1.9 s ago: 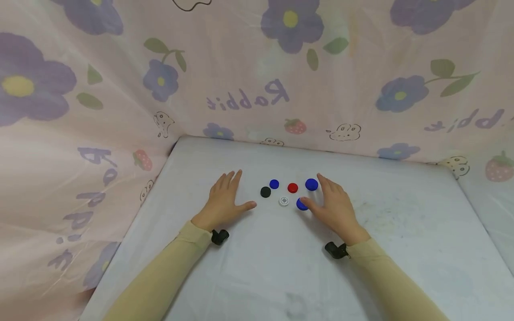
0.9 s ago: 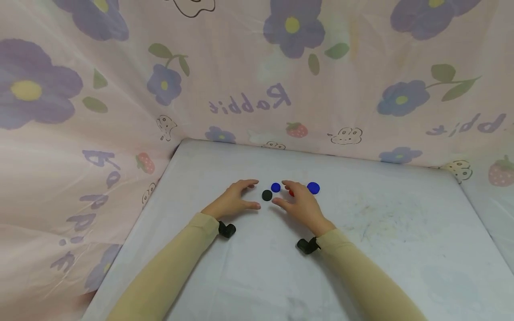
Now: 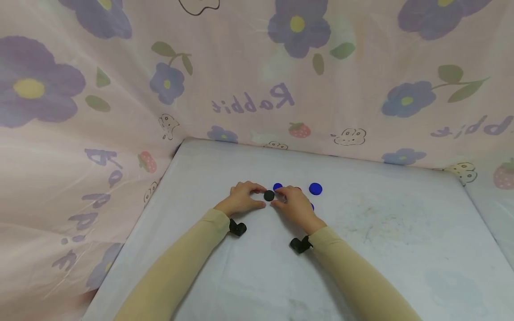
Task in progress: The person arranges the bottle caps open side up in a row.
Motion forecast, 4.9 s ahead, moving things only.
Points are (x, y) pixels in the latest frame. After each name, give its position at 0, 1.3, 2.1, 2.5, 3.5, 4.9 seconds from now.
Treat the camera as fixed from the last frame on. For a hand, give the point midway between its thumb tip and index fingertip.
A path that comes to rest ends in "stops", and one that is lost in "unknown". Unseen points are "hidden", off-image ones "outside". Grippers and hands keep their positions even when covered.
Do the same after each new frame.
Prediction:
black bottle cap: (269, 195) (266, 198) (265, 197) (265, 196) (261, 197) (248, 202)
left hand: (268, 199) (267, 200) (266, 198) (265, 196) (260, 198) (249, 205)
right hand: (276, 198) (272, 201) (270, 200) (269, 198) (267, 200) (253, 205)

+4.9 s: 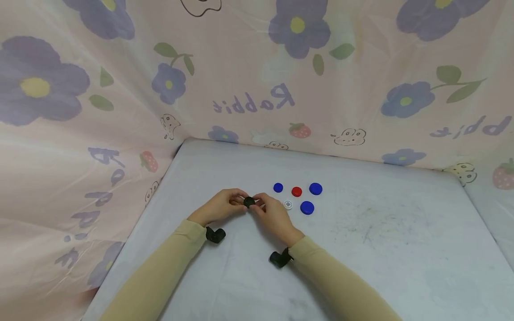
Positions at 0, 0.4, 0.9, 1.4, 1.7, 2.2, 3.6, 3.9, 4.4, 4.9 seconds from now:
left hand: (250, 205) (245, 201) (242, 200) (243, 198) (243, 198) (246, 194) (287, 205) stops
right hand: (253, 204) (249, 202) (248, 201) (248, 200) (248, 200) (270, 203) (296, 204) (295, 205) (294, 208) (292, 209)

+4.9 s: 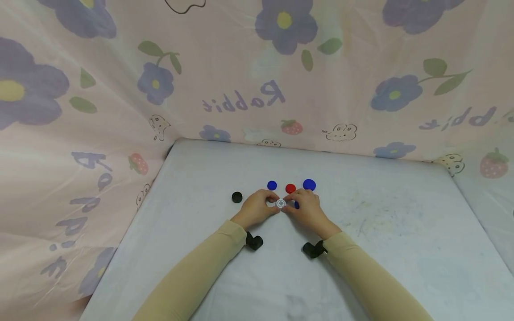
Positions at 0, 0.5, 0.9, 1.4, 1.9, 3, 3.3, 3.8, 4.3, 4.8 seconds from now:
white bottle cap: (280, 203) (274, 203) (271, 202) (271, 201) (272, 201) (273, 200) (272, 200) (266, 197) (250, 194) (247, 197)
left hand: (282, 206) (277, 206) (273, 205) (273, 204) (273, 201) (272, 200) (271, 199) (266, 200) (250, 197) (248, 201)
right hand: (286, 206) (279, 206) (276, 205) (276, 203) (277, 203) (277, 200) (276, 201) (270, 199) (255, 197) (251, 201)

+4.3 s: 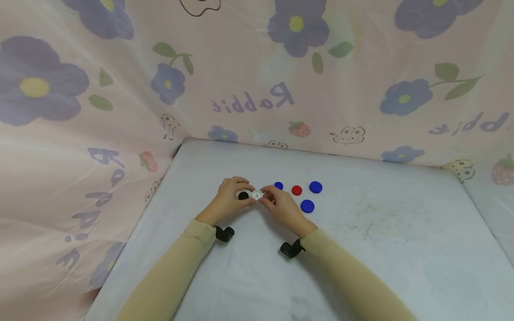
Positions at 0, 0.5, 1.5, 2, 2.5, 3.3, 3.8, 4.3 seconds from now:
left hand: (257, 197) (255, 201) (253, 203) (252, 199) (267, 198) (299, 212) (304, 211) (304, 210)
right hand: (262, 198) (257, 201) (256, 203) (262, 203) (293, 203) (315, 207) (316, 210) (314, 211)

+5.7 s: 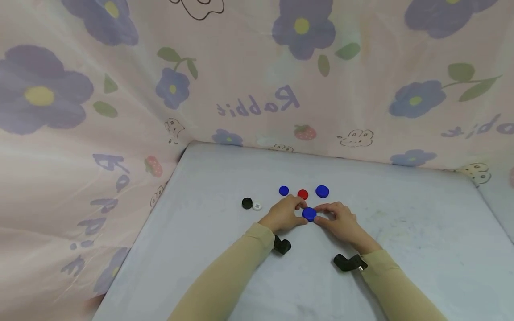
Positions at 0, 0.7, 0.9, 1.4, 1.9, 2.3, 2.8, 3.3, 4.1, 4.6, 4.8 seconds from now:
left hand: (310, 217) (310, 215) (308, 214) (303, 213) stops

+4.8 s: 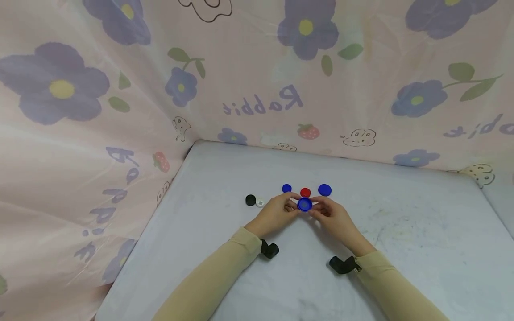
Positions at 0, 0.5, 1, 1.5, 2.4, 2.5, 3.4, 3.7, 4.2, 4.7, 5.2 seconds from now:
large blue bottle cap: (304, 204) (298, 202) (281, 203) (275, 204) stops
left hand: (304, 206) (298, 204) (280, 205) (274, 206) (271, 207) (271, 207) (285, 191) (289, 188) stops
right hand: (312, 207) (305, 204) (287, 208) (279, 208) (277, 209) (277, 208) (294, 194) (296, 189) stops

